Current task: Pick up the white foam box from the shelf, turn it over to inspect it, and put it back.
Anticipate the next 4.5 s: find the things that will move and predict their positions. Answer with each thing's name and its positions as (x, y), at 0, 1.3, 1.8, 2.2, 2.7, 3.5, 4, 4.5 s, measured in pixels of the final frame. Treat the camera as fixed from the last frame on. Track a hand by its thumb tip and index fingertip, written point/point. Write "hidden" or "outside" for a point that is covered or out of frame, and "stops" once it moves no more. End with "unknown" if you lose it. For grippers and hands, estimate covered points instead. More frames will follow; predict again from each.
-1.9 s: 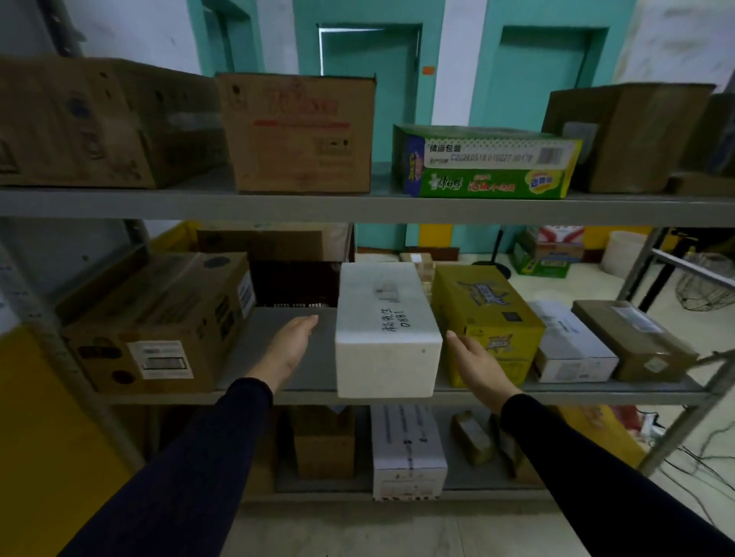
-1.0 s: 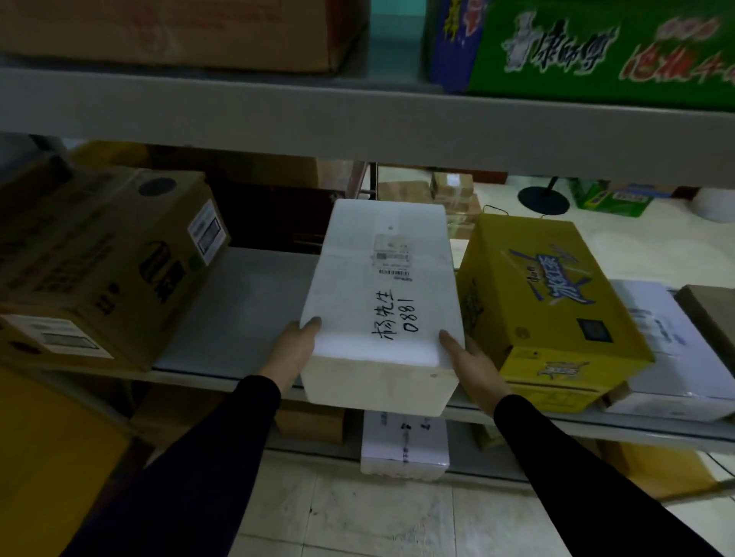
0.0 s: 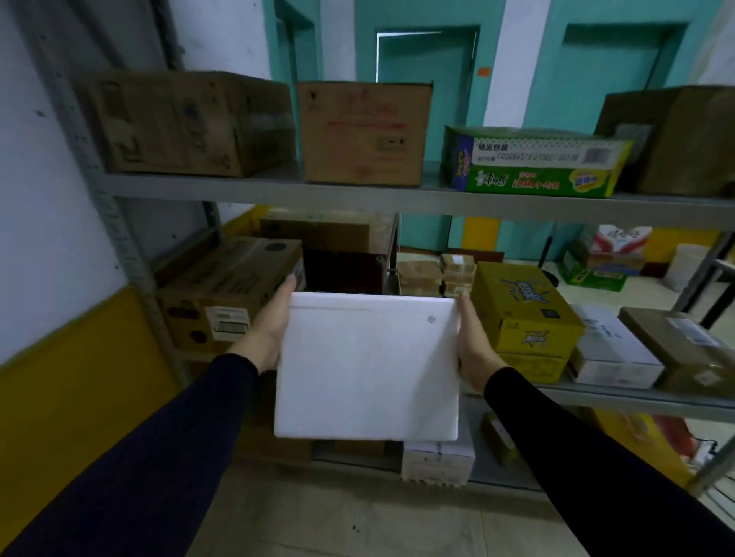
white foam box: (369, 365) (374, 385) (347, 353) (330, 353) (327, 362) (338, 334) (334, 360) (338, 374)
left hand: (294, 274)/(324, 307) (294, 351)/(297, 344) (268, 393)/(283, 374) (259, 388)/(265, 349) (249, 408)/(224, 346) (226, 341)/(251, 363) (252, 330)/(278, 354) (260, 353)/(273, 368)
right hand: (461, 291)/(425, 315) (470, 329)/(480, 344) (429, 346)/(417, 337) (426, 369)/(405, 329) (427, 320)/(417, 333) (431, 326)/(417, 340) (418, 334)/(414, 363) (420, 337)/(423, 362)

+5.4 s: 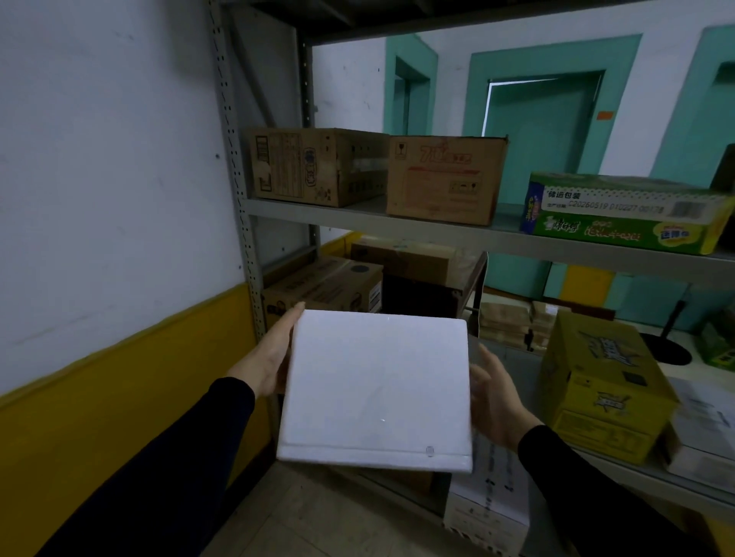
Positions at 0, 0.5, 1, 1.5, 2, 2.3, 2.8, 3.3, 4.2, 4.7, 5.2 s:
white foam box: (377, 389) (378, 379) (381, 363) (379, 367) (369, 364) (372, 356) (386, 372) (382, 373) (373, 408) (370, 368) (365, 367)
left hand: (302, 301)/(325, 334) (306, 353)/(328, 335) (325, 359)/(317, 341) (327, 342)/(322, 331) (294, 349)/(302, 355) (292, 355)/(297, 358) (352, 353)/(350, 357) (345, 357)/(345, 358) (347, 350)/(352, 361) (284, 308)/(309, 331) (301, 304)/(314, 320)
right hand: (476, 346)/(442, 366) (448, 365)/(434, 375) (445, 362)/(438, 351) (448, 357)/(437, 359) (452, 351)/(433, 372) (444, 342)/(437, 358) (417, 361)/(426, 357) (418, 360)/(426, 354) (379, 427)/(392, 358) (416, 366)/(432, 336) (435, 338)/(421, 355)

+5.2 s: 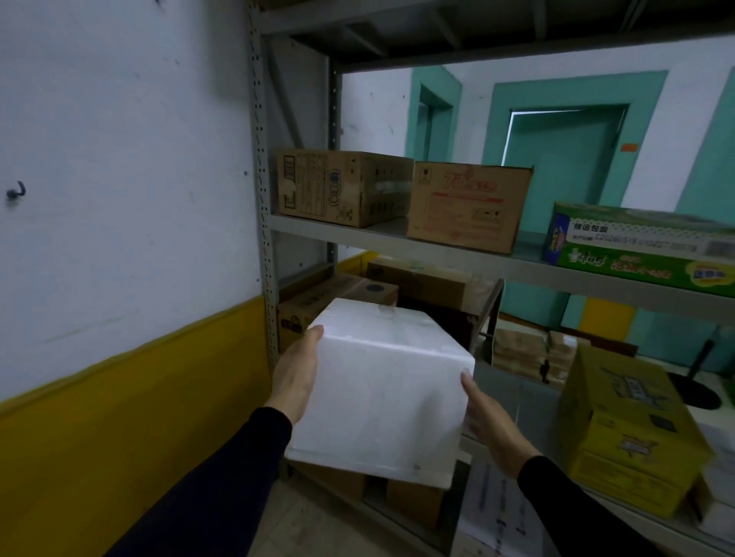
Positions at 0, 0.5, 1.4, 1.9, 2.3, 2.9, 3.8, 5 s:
white foam box: (382, 393) (391, 384) (383, 379) (384, 382) (386, 380) (407, 398) (504, 405) (489, 373)
left hand: (322, 324)/(334, 341) (327, 326)/(324, 350) (346, 347)/(342, 355) (354, 349)/(348, 352) (337, 327)/(344, 353) (348, 363)/(343, 380) (471, 355)/(461, 358) (455, 360)/(447, 350)
right hand: (456, 368)/(440, 384) (480, 373)/(464, 391) (445, 363)/(423, 382) (443, 374)/(426, 386) (459, 375)/(450, 386) (503, 399)/(488, 414) (577, 390)/(563, 400) (531, 390)/(529, 402)

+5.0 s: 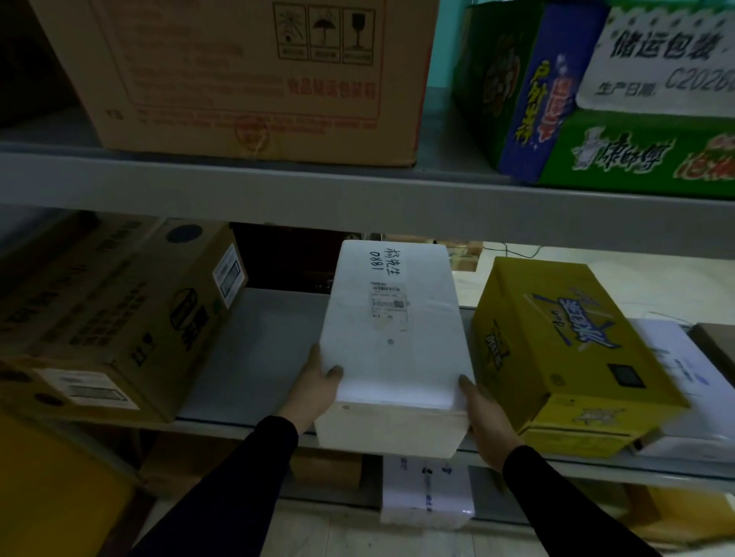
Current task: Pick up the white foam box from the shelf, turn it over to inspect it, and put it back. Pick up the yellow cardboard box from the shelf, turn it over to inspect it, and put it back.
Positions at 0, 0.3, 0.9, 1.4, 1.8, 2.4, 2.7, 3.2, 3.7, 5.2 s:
white foam box: (393, 347) (396, 348) (379, 352) stops
yellow iced tea cardboard box: (566, 356) (566, 356) (566, 356) (566, 356) (555, 355) (644, 493) outside outside outside outside
left hand: (338, 363)/(323, 339) (340, 361)/(314, 341) (403, 304)/(380, 291) (542, 337)/(524, 330) (566, 364)/(531, 358) (669, 465)/(642, 457) outside outside outside unknown
right hand: (458, 376)/(454, 381) (459, 375)/(454, 383) (542, 331)/(535, 342) (688, 357)/(689, 363) (657, 371)/(632, 378) outside outside outside outside outside

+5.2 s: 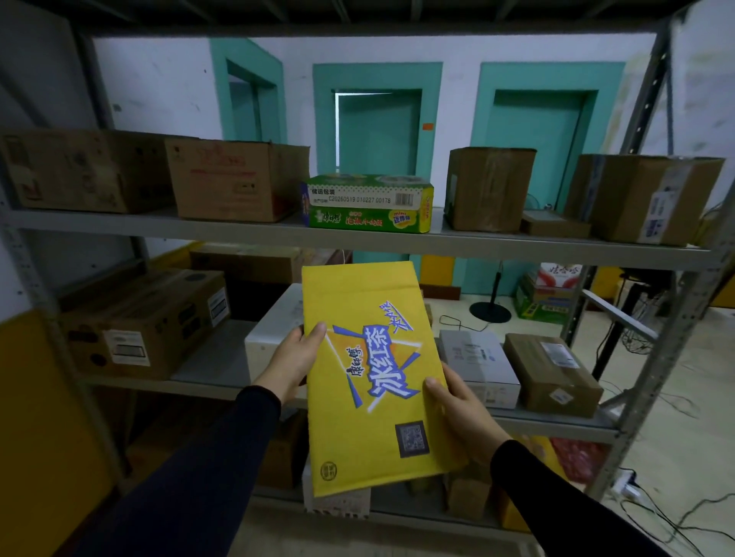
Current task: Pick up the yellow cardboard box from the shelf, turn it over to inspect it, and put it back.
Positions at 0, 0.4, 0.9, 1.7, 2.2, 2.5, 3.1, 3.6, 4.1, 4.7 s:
yellow iced tea cardboard box: (379, 377) (377, 388) (379, 363) (387, 351) (385, 379) (381, 364) (378, 370) (379, 362) (392, 374) (398, 363)
left hand: (324, 321)/(325, 330) (343, 361)/(339, 334) (332, 329)/(340, 338) (337, 357)/(343, 344) (341, 358)/(339, 348) (331, 341)/(340, 359) (329, 338)/(323, 353) (304, 353)/(320, 366) (324, 339)/(326, 347) (347, 381)/(354, 361)
right hand: (425, 380)/(430, 362) (483, 326)/(430, 356) (432, 358)/(427, 363) (451, 335)/(424, 355) (445, 345)/(425, 365) (428, 361)/(422, 374) (441, 349)/(422, 355) (438, 356)/(434, 374) (437, 364)/(443, 375) (430, 364)/(452, 356)

